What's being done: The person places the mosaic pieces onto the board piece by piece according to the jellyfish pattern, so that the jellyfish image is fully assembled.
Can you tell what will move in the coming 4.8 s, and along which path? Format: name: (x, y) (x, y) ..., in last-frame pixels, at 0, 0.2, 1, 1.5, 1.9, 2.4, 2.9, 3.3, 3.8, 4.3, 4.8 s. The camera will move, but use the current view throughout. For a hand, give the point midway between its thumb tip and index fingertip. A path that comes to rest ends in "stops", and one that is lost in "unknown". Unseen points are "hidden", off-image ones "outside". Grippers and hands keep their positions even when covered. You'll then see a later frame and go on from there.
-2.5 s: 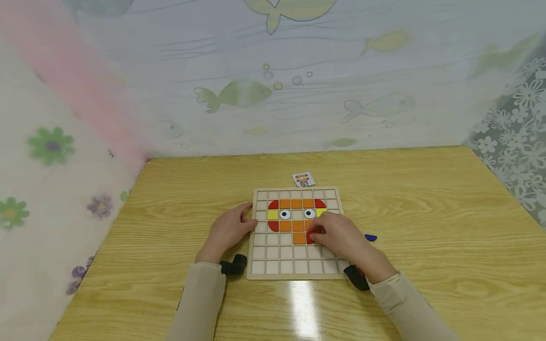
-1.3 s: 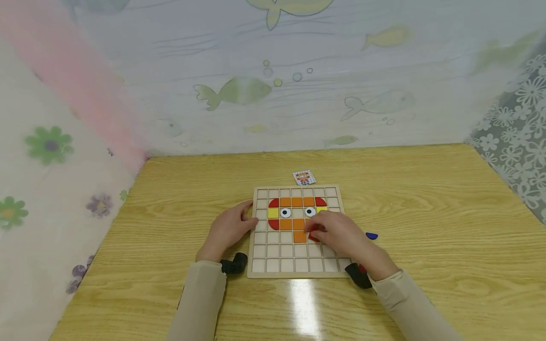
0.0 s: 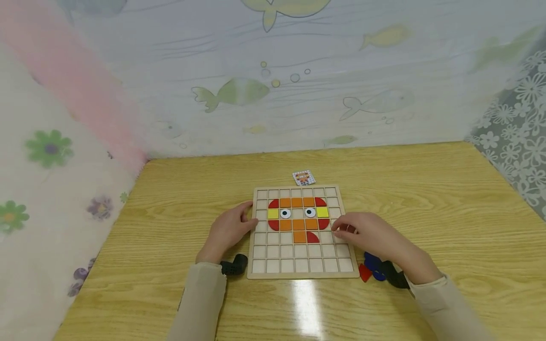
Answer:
red quarter-circle piece: (364, 273) (364, 273) (362, 261) (361, 246) (355, 243) (328, 239) (298, 234) (287, 237) stops
right hand: (331, 234) (338, 243) (353, 263) (355, 250) (350, 242) (325, 238) (297, 232) (288, 233) (285, 236) (286, 235) (299, 228)

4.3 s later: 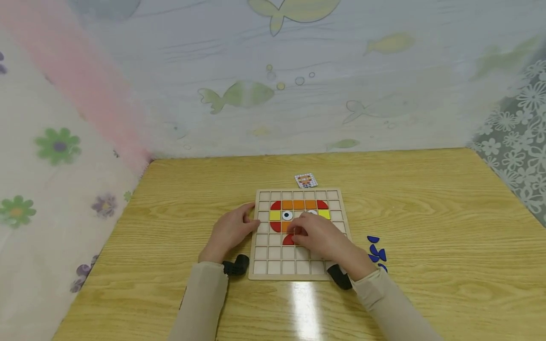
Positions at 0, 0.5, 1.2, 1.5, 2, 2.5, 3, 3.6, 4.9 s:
blue semicircle piece: (373, 239) hidden hidden hidden (369, 234) (361, 228) (339, 232) (317, 235) (287, 254)
right hand: (288, 236) (301, 230) (348, 230) (362, 233) (363, 236) (357, 227) (334, 231) (312, 236) (282, 249)

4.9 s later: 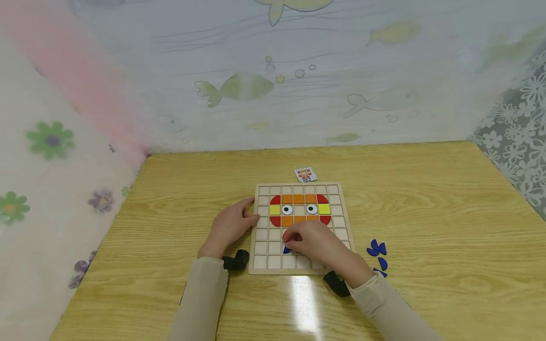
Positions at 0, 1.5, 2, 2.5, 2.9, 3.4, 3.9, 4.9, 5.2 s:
blue semicircle piece: (375, 244) (375, 244) (375, 244) (375, 244) (375, 244) (373, 249) (372, 239) (339, 226) (316, 238)
right hand: (282, 244) (296, 235) (338, 223) (361, 228) (372, 245) (366, 248) (367, 241) (334, 226) (311, 236)

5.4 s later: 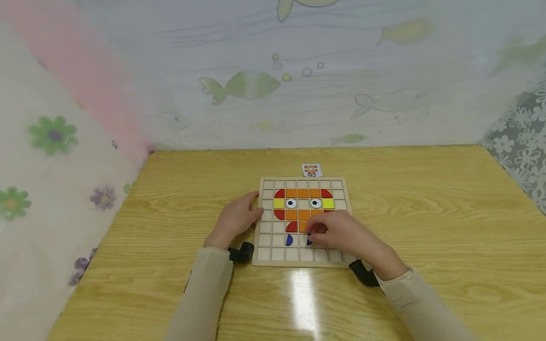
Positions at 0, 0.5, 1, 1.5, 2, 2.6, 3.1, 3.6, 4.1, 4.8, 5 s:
blue semicircle piece: (310, 241) (289, 256) stops
blue semicircle piece: (389, 253) (389, 253) (389, 253) (389, 253) (389, 253) (389, 253) (389, 253) (388, 253) (385, 236) (346, 228) (335, 229)
right hand: (306, 237) (287, 251) (287, 250) (296, 239) (324, 230) (356, 230) (368, 239) (380, 250) (381, 240) (339, 232) (327, 233)

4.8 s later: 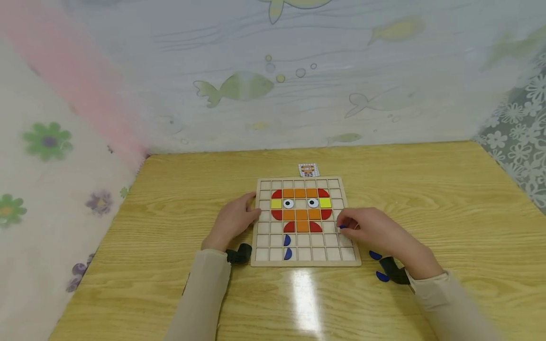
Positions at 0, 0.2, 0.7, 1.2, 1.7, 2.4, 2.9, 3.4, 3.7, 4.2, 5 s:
blue semicircle piece: (343, 226) (331, 227) (309, 235) (305, 242) stops
right hand: (336, 231) (324, 232) (305, 233) (299, 237) (300, 238) (297, 240) (299, 240) (319, 231) (337, 231) (362, 246) (366, 251)

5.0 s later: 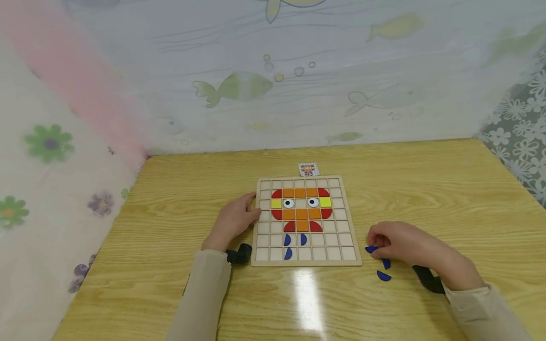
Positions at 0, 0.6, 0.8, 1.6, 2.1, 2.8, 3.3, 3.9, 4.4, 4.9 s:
blue semicircle piece: (371, 249) (359, 235) (347, 231) (314, 242) (304, 251) stops
right hand: (367, 250) (356, 233) (342, 231) (308, 244) (299, 249) (300, 248) (318, 234) (356, 235) (373, 247) (379, 257)

